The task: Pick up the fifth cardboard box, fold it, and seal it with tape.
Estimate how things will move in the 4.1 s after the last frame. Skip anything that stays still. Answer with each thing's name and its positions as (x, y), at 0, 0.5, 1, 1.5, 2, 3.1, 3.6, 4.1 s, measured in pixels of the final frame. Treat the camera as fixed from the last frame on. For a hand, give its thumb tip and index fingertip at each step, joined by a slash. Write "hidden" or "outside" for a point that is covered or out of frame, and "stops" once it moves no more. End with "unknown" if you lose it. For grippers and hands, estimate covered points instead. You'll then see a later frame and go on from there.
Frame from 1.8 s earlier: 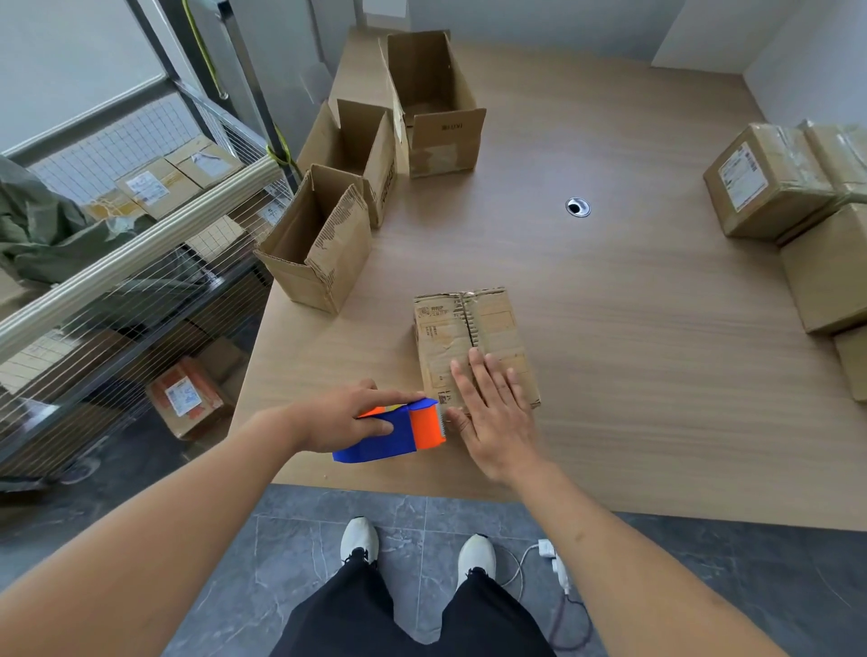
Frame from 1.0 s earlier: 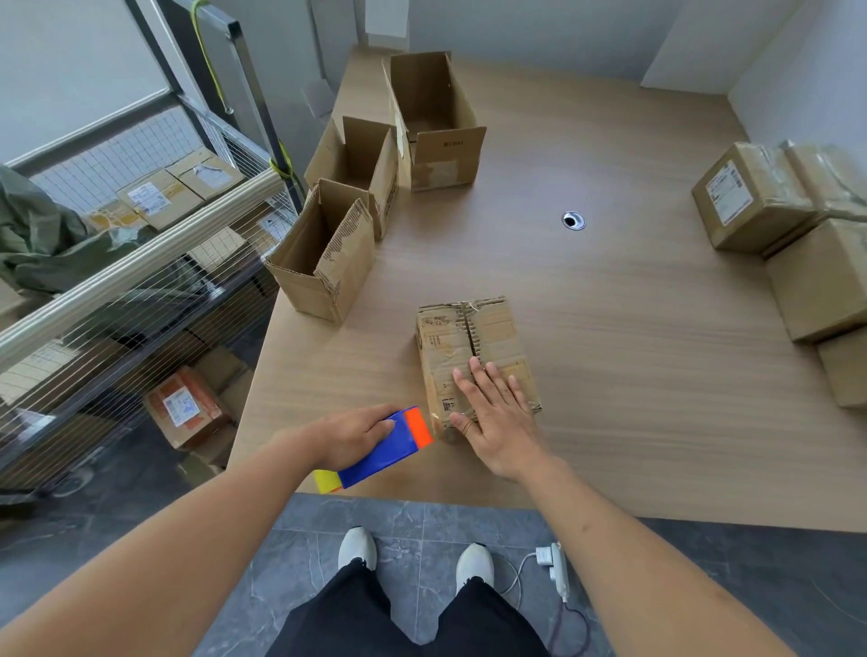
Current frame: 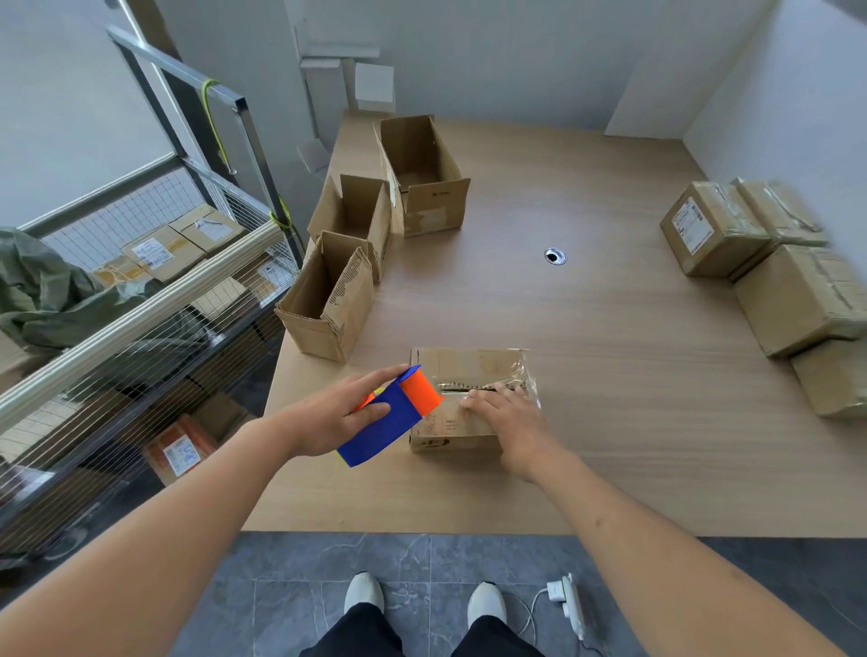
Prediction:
blue and orange tape dispenser: (386, 416) (361, 415) (369, 433) (392, 447) (403, 467) (366, 476) (371, 463) (388, 472)
left hand: (391, 407)/(409, 367) (356, 415)/(382, 367) (355, 440)/(393, 395) (381, 452)/(425, 409) (397, 467)/(443, 428) (375, 454)/(409, 431) (383, 438)/(411, 422) (387, 450)/(416, 426)
right hand: (512, 443)/(467, 402) (412, 434)/(453, 379) (492, 451)/(449, 408) (433, 425)/(429, 429) (450, 430)/(445, 442) (525, 442)/(523, 446) (520, 428)/(512, 401) (449, 433)/(452, 394)

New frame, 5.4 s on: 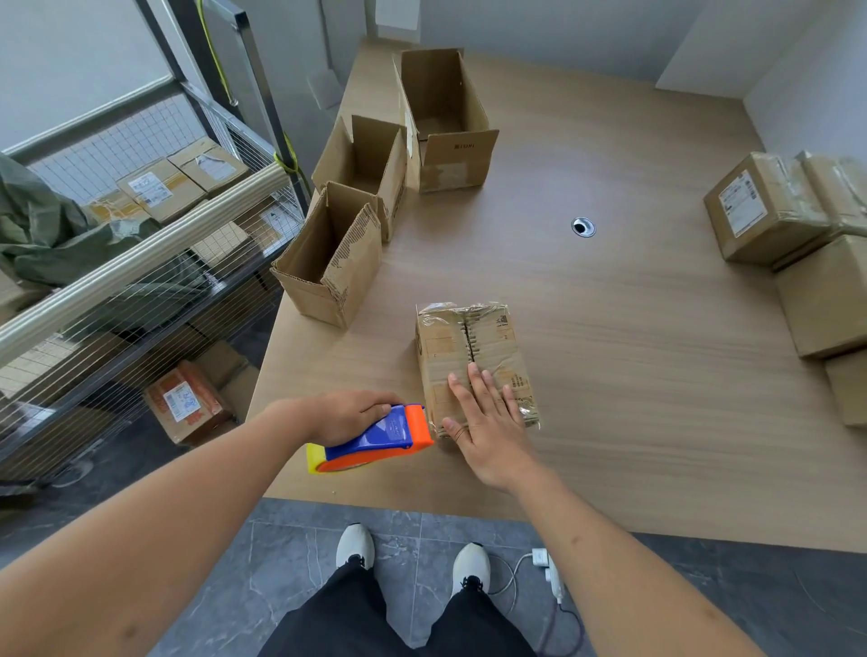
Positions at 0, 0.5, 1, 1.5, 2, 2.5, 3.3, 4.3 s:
blue and orange tape dispenser: (368, 440) (368, 402) (363, 392) (364, 391) (350, 398) stops
taped brown cardboard box: (475, 367) (475, 367) (473, 364) (473, 365) (466, 378) (468, 375) (473, 381) (473, 385)
left hand: (391, 409)/(402, 402) (374, 396)/(385, 360) (389, 409)/(392, 367) (383, 396)/(392, 367) (436, 421)/(441, 405) (443, 444)/(454, 413) (449, 452)/(478, 410) (511, 467)/(505, 434)
right hand: (448, 415)/(455, 372) (446, 414)/(455, 372) (429, 422)/(454, 371) (427, 426)/(457, 380) (441, 454)/(471, 372) (475, 438)/(478, 399) (520, 439)/(518, 421) (524, 469)/(516, 434)

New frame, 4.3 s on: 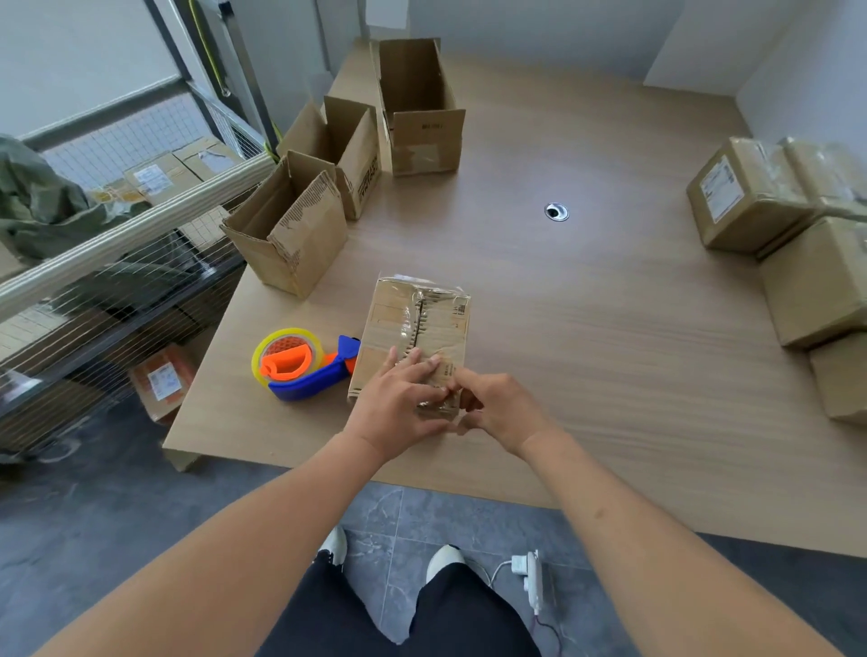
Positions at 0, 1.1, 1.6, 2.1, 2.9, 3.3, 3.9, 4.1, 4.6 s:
taped brown cardboard box: (412, 344) (413, 341) (429, 340) (451, 340) (454, 336) (456, 336) (440, 341) stops
left hand: (446, 430)/(444, 397) (456, 415)/(439, 381) (444, 407)/(413, 339) (394, 368)/(441, 334) (448, 405)/(445, 342) (441, 411)/(435, 359) (393, 419)/(430, 342) (407, 406)/(424, 345) (401, 404)/(417, 351)
right hand: (460, 433)/(452, 394) (475, 385)/(457, 388) (458, 406)/(438, 358) (480, 405)/(473, 361) (442, 424)/(456, 374) (448, 426)/(459, 380) (401, 408)/(421, 381) (411, 407)/(412, 379) (439, 402)/(429, 390)

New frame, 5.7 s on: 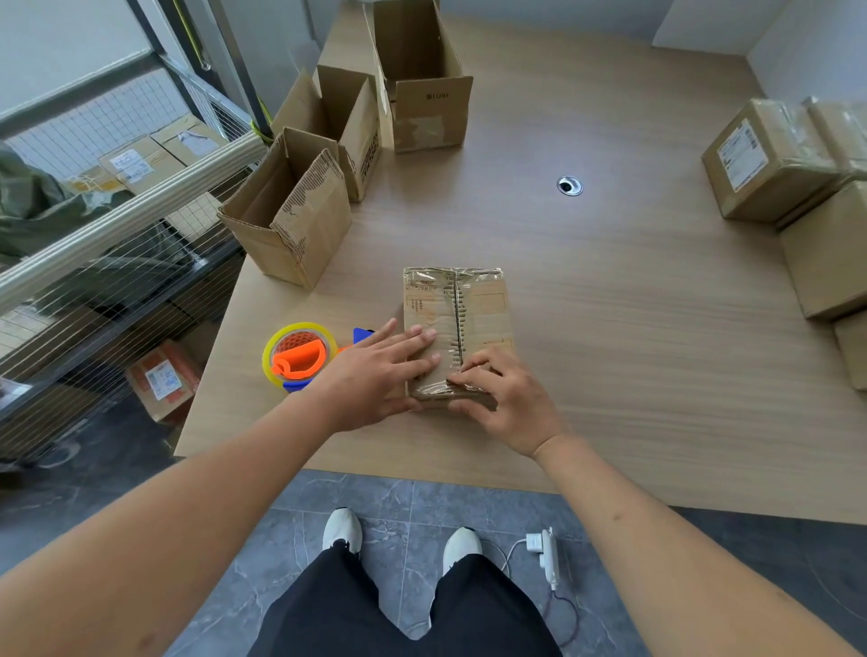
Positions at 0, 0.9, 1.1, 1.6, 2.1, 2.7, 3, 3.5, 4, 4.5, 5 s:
taped brown cardboard box: (458, 333) (464, 338) (481, 348) (487, 340) (490, 335) (493, 338) (491, 332) (493, 325) (486, 321) (507, 321) (742, 386)
left hand: (419, 401)/(436, 352) (424, 409)/(444, 376) (467, 415)/(473, 366) (498, 429)/(483, 367) (494, 422)/(479, 368) (481, 418)/(484, 363) (467, 391)/(465, 349) (455, 394)/(467, 362) (415, 328)/(421, 283) (451, 272)/(472, 232) (643, 280)/(676, 222)
right hand: (454, 402)/(455, 381) (486, 404)/(488, 395) (475, 434)/(478, 408) (501, 421)/(501, 400) (503, 404)/(509, 399) (507, 428)/(507, 401) (532, 411)/(513, 385) (497, 375)/(499, 350) (422, 358)/(510, 300) (440, 336)/(548, 291) (633, 383)/(807, 333)

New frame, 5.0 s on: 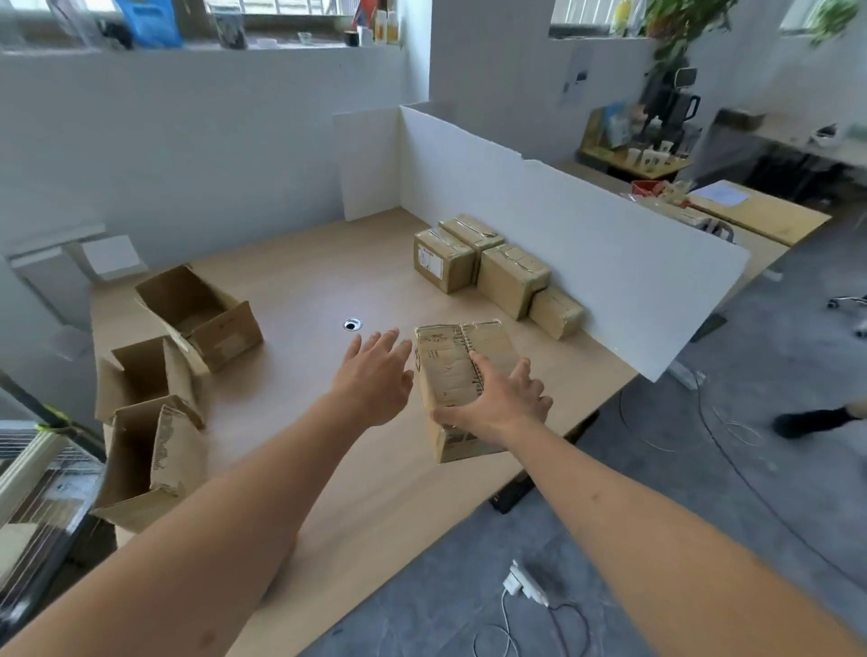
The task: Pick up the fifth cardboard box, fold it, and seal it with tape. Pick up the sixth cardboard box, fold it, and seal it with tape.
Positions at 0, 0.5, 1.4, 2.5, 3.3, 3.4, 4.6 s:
taped brown cardboard box: (469, 386) (587, 358) (533, 295) (477, 286) (484, 289) stops
left hand: (410, 368)/(407, 337) (542, 352)/(527, 325) (496, 285)/(482, 269) (467, 288)/(462, 282) (473, 294)/(464, 288) (476, 291)/(466, 285) (429, 271)/(407, 261)
right hand: (430, 414)/(476, 351) (586, 386)/(601, 325) (528, 298)/(537, 267) (480, 294)/(483, 266) (485, 288)/(490, 270) (488, 285)/(490, 270) (446, 260)/(435, 254)

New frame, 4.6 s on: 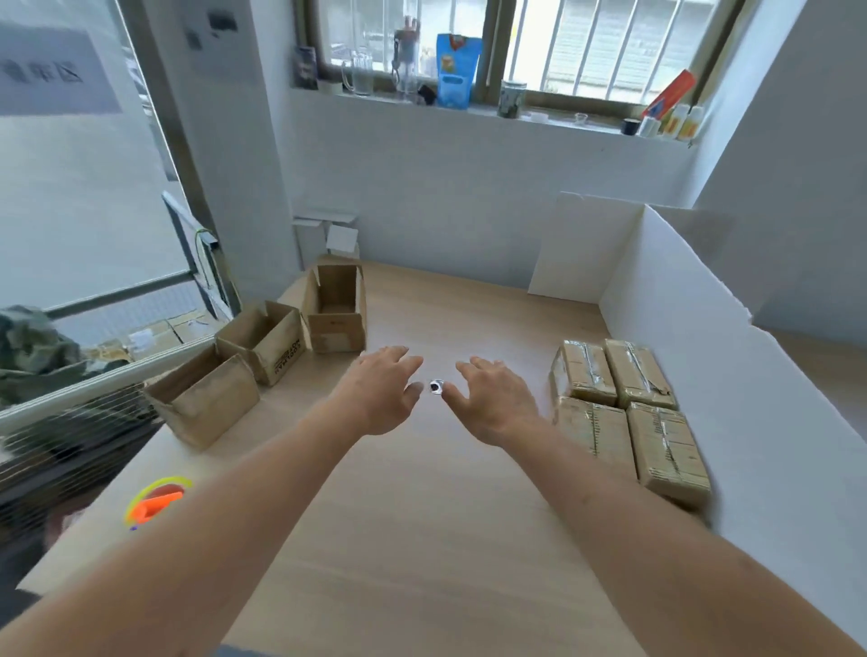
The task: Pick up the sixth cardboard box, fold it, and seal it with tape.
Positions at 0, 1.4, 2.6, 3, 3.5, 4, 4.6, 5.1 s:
small cardboard box with torn flap: (203, 393) (119, 324) (143, 361) (233, 420) (259, 444) (266, 434) (273, 436) (280, 443)
left hand: (419, 380)/(417, 357) (152, 372)/(168, 357) (206, 392)/(227, 372) (259, 446)/(273, 429) (249, 484)/(258, 464) (279, 486)/(296, 449) (279, 468)/(282, 470) (283, 474)/(296, 453)
right hand: (446, 381)/(461, 368) (173, 374)/(197, 368) (243, 424)/(244, 393) (321, 468)/(312, 434) (337, 492)/(330, 448) (342, 462)/(332, 444) (332, 476)/(341, 455) (323, 483)/(329, 467)

